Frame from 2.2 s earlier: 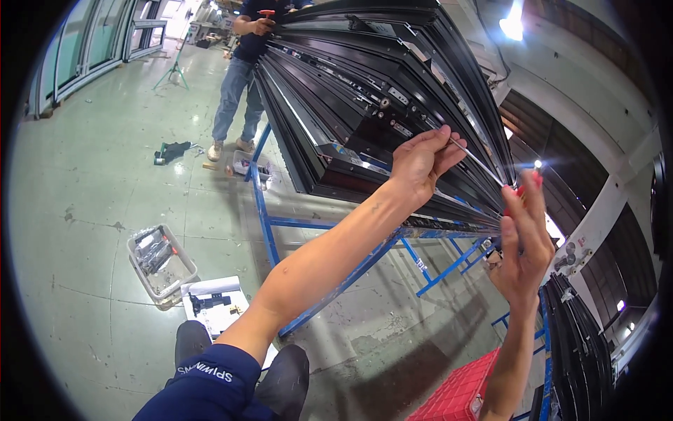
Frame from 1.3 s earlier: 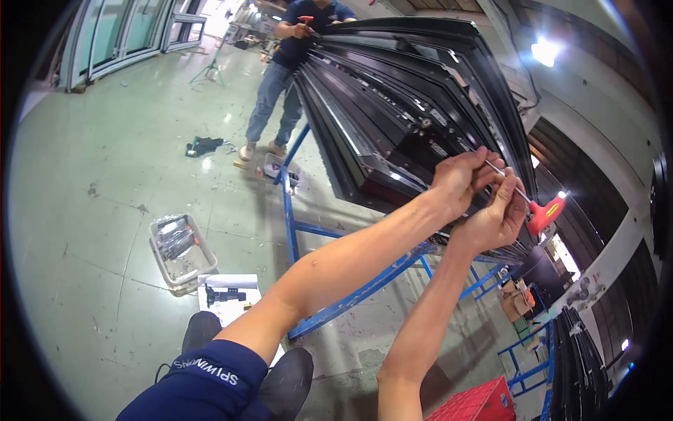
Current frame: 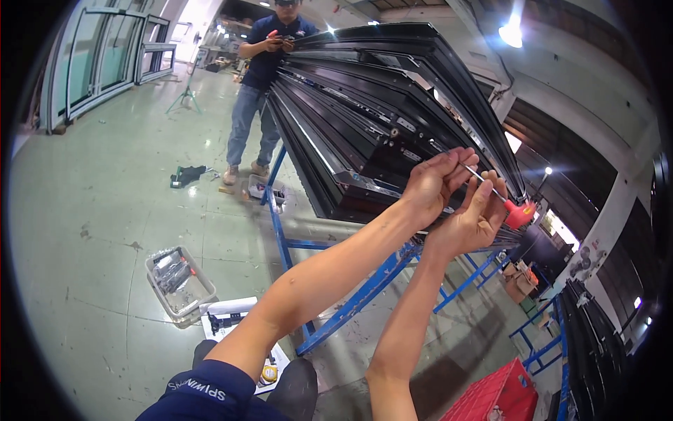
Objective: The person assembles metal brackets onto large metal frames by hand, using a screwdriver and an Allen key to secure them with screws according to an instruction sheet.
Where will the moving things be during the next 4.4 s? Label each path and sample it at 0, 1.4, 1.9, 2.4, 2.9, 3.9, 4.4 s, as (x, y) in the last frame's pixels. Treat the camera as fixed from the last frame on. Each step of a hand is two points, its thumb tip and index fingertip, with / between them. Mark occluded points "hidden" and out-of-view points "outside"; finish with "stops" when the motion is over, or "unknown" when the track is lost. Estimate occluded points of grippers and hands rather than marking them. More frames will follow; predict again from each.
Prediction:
red T-handle Allen key: (509, 206) (486, 352) (352, 401) (321, 372) (323, 386) (333, 363) (472, 337)
translucent plastic parts tray: (180, 282) (180, 282) (179, 284) (177, 289) (166, 309) (168, 315) (168, 315)
left hand: (453, 151)/(466, 150) (276, 225)/(278, 224) (183, 325)/(181, 318) (177, 342)/(177, 335) (181, 362)/(179, 355) (196, 365)/(191, 365) (354, 305)/(371, 278)
right hand: (492, 187)/(493, 179) (475, 352)/(467, 342) (346, 397)/(345, 394) (315, 372)/(312, 368) (314, 383)/(315, 381) (326, 359)/(326, 358) (516, 333)/(486, 322)

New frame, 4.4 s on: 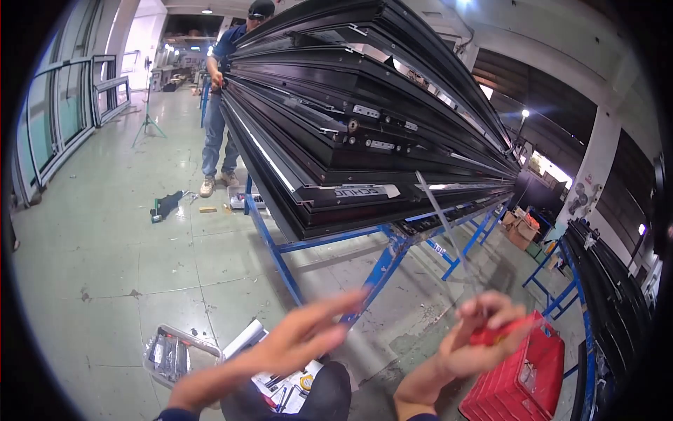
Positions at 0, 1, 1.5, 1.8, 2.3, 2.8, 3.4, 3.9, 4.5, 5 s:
red T-handle Allen key: (478, 332) (503, 191) (501, 211) (510, 163) (506, 165) (486, 170) (500, 184) (503, 170) (500, 190) (502, 193)
left hand: (342, 326)/(355, 288) (409, 135)/(416, 131) (400, 124)/(412, 124) (425, 122)/(437, 124) (418, 124)/(433, 118) (425, 126)/(437, 127) (419, 127)/(435, 121) (413, 124)/(428, 114) (412, 124)/(425, 119) (412, 126)/(424, 123)
right hand: (526, 318)/(492, 312) (518, 159)/(517, 188) (483, 200)/(491, 190) (549, 149)/(549, 114) (517, 178)/(513, 135) (500, 202)/(506, 161) (520, 185)/(506, 181) (546, 167)/(492, 189) (562, 169)/(532, 156) (544, 193)/(559, 154)

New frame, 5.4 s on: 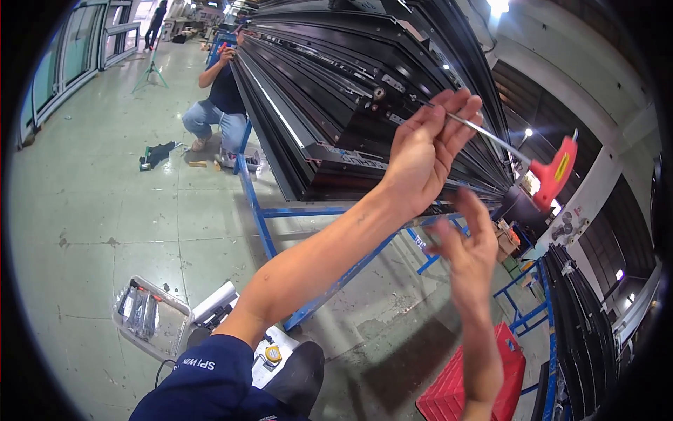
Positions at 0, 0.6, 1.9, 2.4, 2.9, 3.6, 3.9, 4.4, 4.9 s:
red T-handle Allen key: (536, 168) (522, 189) hidden (294, 391) (312, 385) (491, 249) (491, 236) (502, 217) (505, 215)
left hand: (433, 103)/(452, 95) (436, 111)/(446, 115) (186, 283)/(189, 277) (165, 349)/(163, 348) (210, 341)/(210, 342) (423, 163)/(428, 161) (428, 147)/(433, 140) (432, 144)/(433, 141) (439, 146)/(440, 145)
right hand: (448, 215)/(465, 188) (484, 151)/(486, 144) (469, 291)/(484, 282) (291, 393)/(289, 381) (310, 385)/(309, 376) (497, 239)/(499, 236) (496, 223)/(494, 224) (509, 204)/(488, 193) (519, 202)/(490, 197)

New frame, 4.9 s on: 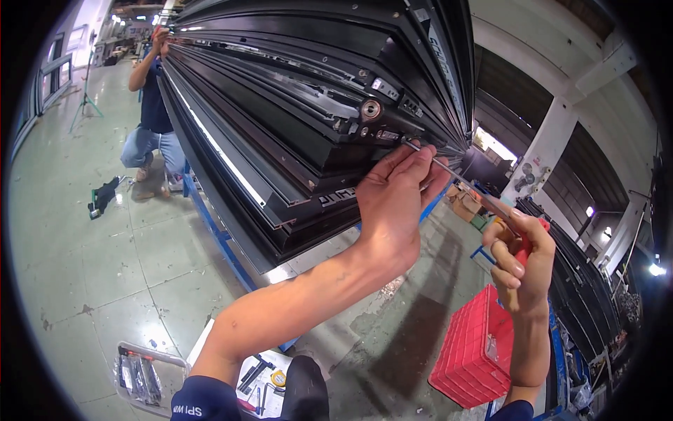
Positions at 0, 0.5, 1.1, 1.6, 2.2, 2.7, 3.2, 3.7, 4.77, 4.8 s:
red T-handle Allen key: (511, 225) (508, 219) (504, 234) (511, 209) (500, 222) (505, 225) (501, 235) (484, 289) (375, 356) (387, 350)
left hand: (427, 152)/(426, 148) (427, 149)/(428, 146) (424, 145)/(437, 136) (436, 147)/(446, 143) (434, 158)/(441, 133) (432, 151)/(434, 131) (413, 129)/(424, 124) (402, 171)/(413, 171) (270, 375)/(270, 366) (291, 369)/(293, 356)
right hand: (523, 206)/(489, 203) (506, 220)/(504, 217) (588, 234)/(539, 205) (510, 286)/(500, 283) (465, 189)/(462, 200) (471, 195)/(477, 199) (460, 208)/(472, 210) (449, 247)/(454, 240) (381, 363)/(382, 360) (391, 352)/(390, 349)

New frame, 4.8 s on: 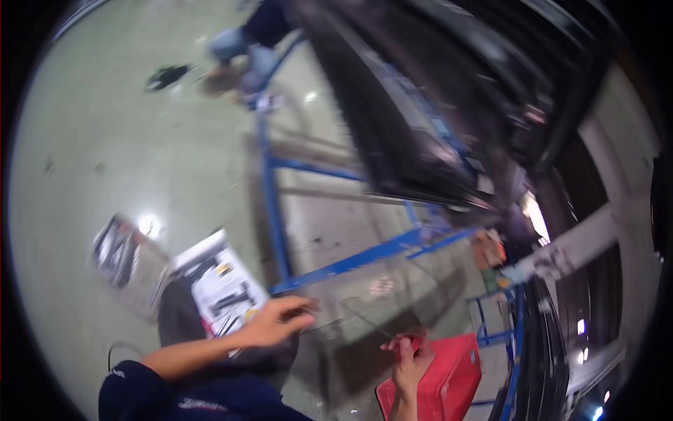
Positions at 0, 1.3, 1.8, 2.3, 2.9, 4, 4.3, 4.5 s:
red T-handle Allen key: (400, 341) (573, 272) (567, 277) (545, 276) (560, 272) (570, 270) (575, 260) (571, 263)
left hand: (301, 314)/(309, 302) (542, 174)/(540, 175) (551, 179)/(553, 189) (537, 187)/(546, 180) (543, 186)/(547, 184) (542, 181)/(544, 175) (526, 159)/(532, 159) (524, 159)/(532, 160)
right hand: (403, 344)/(402, 341) (576, 260)/(557, 257) (577, 332)/(623, 266) (559, 250)/(542, 255) (551, 240)/(549, 242) (556, 238)/(568, 242) (559, 227)/(563, 235) (557, 230)/(563, 233)

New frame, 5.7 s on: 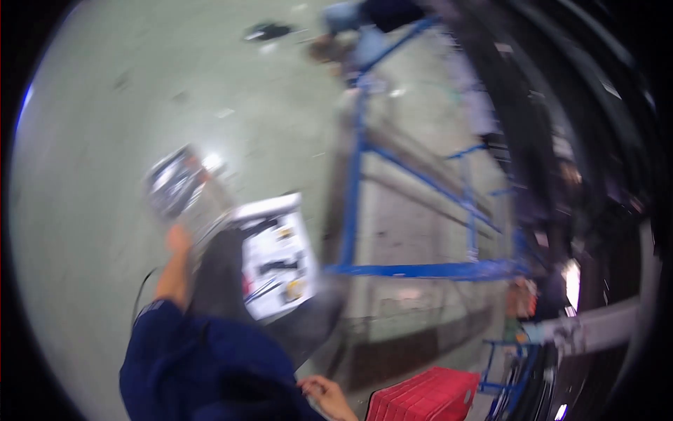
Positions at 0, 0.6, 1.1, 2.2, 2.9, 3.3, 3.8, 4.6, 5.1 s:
red T-handle Allen key: hidden (408, 374) (584, 340) (593, 326) (601, 337) (602, 338) (594, 348) (605, 349) (589, 363)
left hand: (171, 227)/(168, 225) (416, 316)/(427, 293) (608, 243)/(608, 228) (612, 230)/(610, 217) (613, 250)/(618, 239) (617, 242)/(613, 242) (617, 240)/(618, 234) (621, 230)/(625, 221) (606, 213)/(608, 219)
right hand: (301, 386)/(295, 380) (404, 377)/(411, 360) (588, 342)/(595, 335) (589, 336)/(585, 353) (618, 312)/(608, 316) (608, 311)/(610, 303) (602, 308)/(606, 317) (608, 302)/(613, 309) (592, 313)/(606, 314)

